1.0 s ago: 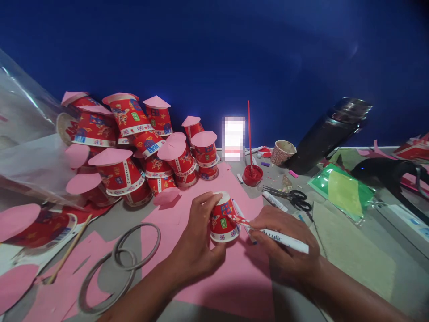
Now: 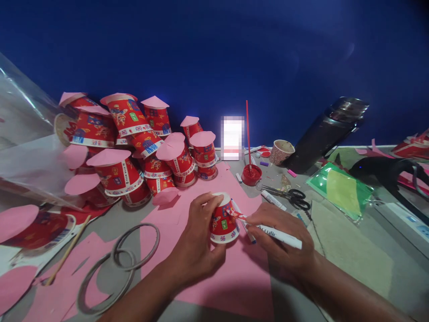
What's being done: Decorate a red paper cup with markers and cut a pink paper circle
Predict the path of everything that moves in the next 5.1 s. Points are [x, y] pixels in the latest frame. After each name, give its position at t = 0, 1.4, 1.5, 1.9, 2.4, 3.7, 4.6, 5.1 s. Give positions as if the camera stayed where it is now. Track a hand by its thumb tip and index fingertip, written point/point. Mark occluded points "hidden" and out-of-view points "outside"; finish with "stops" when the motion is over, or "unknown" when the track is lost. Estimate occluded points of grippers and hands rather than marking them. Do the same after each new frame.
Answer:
red patterned paper cup: [223, 220] [229, 210] [231, 211] [228, 215] [228, 221] [229, 227] stops
white acrylic marker with red tip: [269, 231] [271, 218] [273, 220] [261, 236] [286, 238] [280, 242] stops
left hand: [222, 234]/[225, 198] [234, 236]/[215, 198] [235, 238]/[214, 196] [230, 237]/[217, 193] [219, 233]/[225, 199] [219, 239]/[230, 203] stops
right hand: [253, 226]/[245, 229] [258, 217]/[254, 208] [260, 217]/[255, 211] [259, 243]/[244, 232] [265, 234]/[261, 227] [258, 235]/[251, 235] [261, 236]/[252, 238] [257, 237]/[249, 237]

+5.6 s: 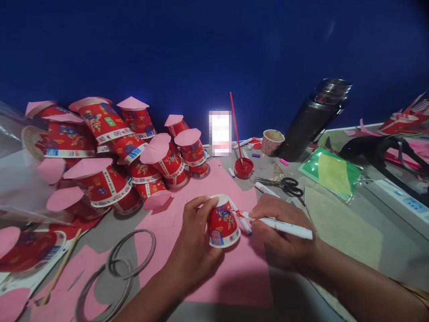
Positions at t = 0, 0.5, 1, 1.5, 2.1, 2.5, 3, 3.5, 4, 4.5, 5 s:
red patterned paper cup: [223, 224] [224, 224] [221, 217] [220, 213] [200, 212] [215, 223] [223, 220] [226, 222] [215, 209] stops
white acrylic marker with red tip: [273, 224] [270, 229] [286, 206] [284, 197] [281, 182] [256, 202] [248, 210] [241, 207] [264, 170] [263, 171] [265, 161]
left hand: [215, 235]/[220, 201] [214, 235]/[220, 201] [218, 232]/[210, 193] [230, 239]/[207, 196] [195, 202]/[219, 210] [189, 203]/[232, 216] [240, 258]/[211, 193] [226, 236]/[220, 197] [217, 222]/[197, 190] [219, 222]/[197, 190] [224, 223]/[203, 191]
right hand: [256, 220]/[249, 224] [249, 226]/[245, 231] [266, 203]/[262, 202] [267, 195]/[263, 196] [272, 177]/[261, 177] [240, 227]/[239, 190] [234, 254]/[233, 188] [230, 248]/[226, 194] [266, 176]/[262, 166] [267, 174]/[264, 173] [267, 166]/[263, 165]

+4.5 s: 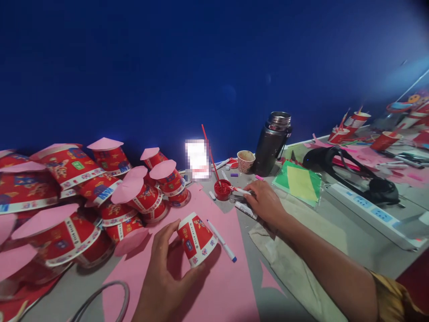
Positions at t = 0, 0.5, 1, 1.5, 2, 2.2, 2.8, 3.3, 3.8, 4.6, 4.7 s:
red patterned paper cup: [196, 240] [199, 240] [198, 241] [199, 241] [198, 239] [200, 237] [201, 241] [213, 245] [194, 236] [180, 239] [179, 240]
white acrylic marker with red tip: [242, 191] [242, 182] [243, 189] [242, 193] [240, 195] [242, 194] [245, 197] stops
left hand: [201, 255]/[177, 223] [205, 256]/[183, 223] [204, 255]/[182, 223] [206, 254]/[185, 222] [204, 253]/[182, 220] [201, 256]/[181, 221] [204, 262]/[185, 223] [211, 279]/[191, 220] [193, 255]/[180, 219] [179, 276]/[188, 232] [176, 275]/[188, 232]
right hand: [246, 193]/[244, 192] [245, 186]/[242, 184] [245, 196]/[247, 197] [243, 197]/[245, 199] [242, 199]/[243, 195] [241, 200]/[244, 195] [225, 265]/[215, 209] [221, 266]/[211, 216] [220, 261]/[213, 220] [228, 238]/[220, 237] [230, 233]/[220, 232]

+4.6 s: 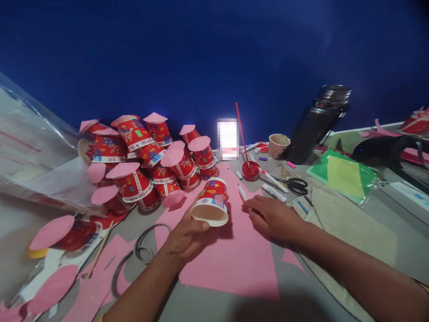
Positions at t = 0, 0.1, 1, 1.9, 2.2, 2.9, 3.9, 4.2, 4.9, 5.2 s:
red patterned paper cup: [211, 201] [211, 202] [232, 208] [232, 213] [227, 203] [222, 203] [231, 214] [226, 207] stops
white marker with blue end: [243, 193] [243, 193] [247, 188] [249, 197] [254, 189] [272, 191] [263, 198] [267, 206] [264, 221] [261, 222]
left hand: [211, 227]/[217, 198] [208, 226]/[217, 198] [241, 221]/[219, 193] [232, 228]/[220, 192] [222, 218]/[214, 186] [232, 215]/[208, 190] [226, 231]/[219, 195] [234, 225]/[213, 192] [243, 231]/[216, 199] [242, 230]/[212, 199]
right hand: [251, 212]/[243, 211] [254, 208]/[244, 206] [255, 211]/[251, 212] [247, 221]/[250, 220] [252, 212]/[246, 204] [265, 193]/[266, 193] [260, 193]/[266, 202] [256, 201]/[267, 212] [249, 218]/[259, 223] [250, 225]/[252, 225]

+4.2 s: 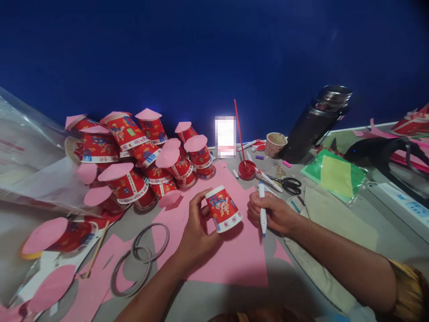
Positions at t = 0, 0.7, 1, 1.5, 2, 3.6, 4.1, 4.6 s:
red patterned paper cup: [223, 209] [224, 211] [223, 210] [227, 214] [230, 214] [228, 217] [233, 220] [228, 227]
white marker with blue end: [263, 209] [258, 223] [256, 223] [253, 220] [255, 217] [243, 206] [248, 200] [245, 209]
left hand: [230, 227]/[210, 194] [239, 233]/[212, 201] [238, 233]/[209, 201] [237, 242]/[212, 195] [233, 233]/[221, 197] unknown
right hand: [252, 203]/[262, 213] [245, 220]/[254, 224] [246, 226]/[248, 225] [245, 221]/[254, 224] [242, 232]/[252, 229] [237, 246]/[230, 197] [248, 248]/[237, 193] [243, 257]/[234, 200]

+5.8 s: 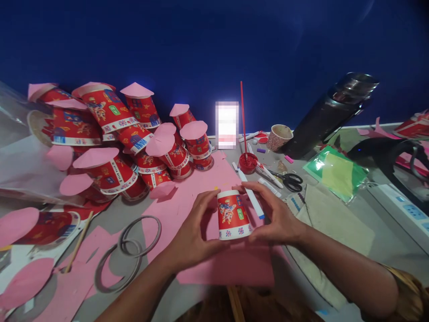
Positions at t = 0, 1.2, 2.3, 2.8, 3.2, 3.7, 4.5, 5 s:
red patterned paper cup: [233, 216] [221, 207] [208, 200] [166, 195] [119, 222] [88, 229] [91, 228] [91, 228]
white marker with blue end: [251, 195] [250, 197] [247, 182] [257, 183] [258, 189] stops
left hand: [231, 243]/[222, 193] [214, 219]/[215, 192] [218, 203]/[203, 175] [177, 203]/[160, 185] [120, 224]/[95, 208] [103, 230]/[59, 221] [221, 285]/[217, 262] [144, 256]/[140, 245]
right hand: [247, 249]/[240, 187] [240, 239]/[236, 187] [246, 200]/[249, 200] [253, 199]/[253, 198] [251, 203]/[252, 205] [253, 202]/[253, 204] [266, 208]/[259, 201] [263, 209]/[258, 202]

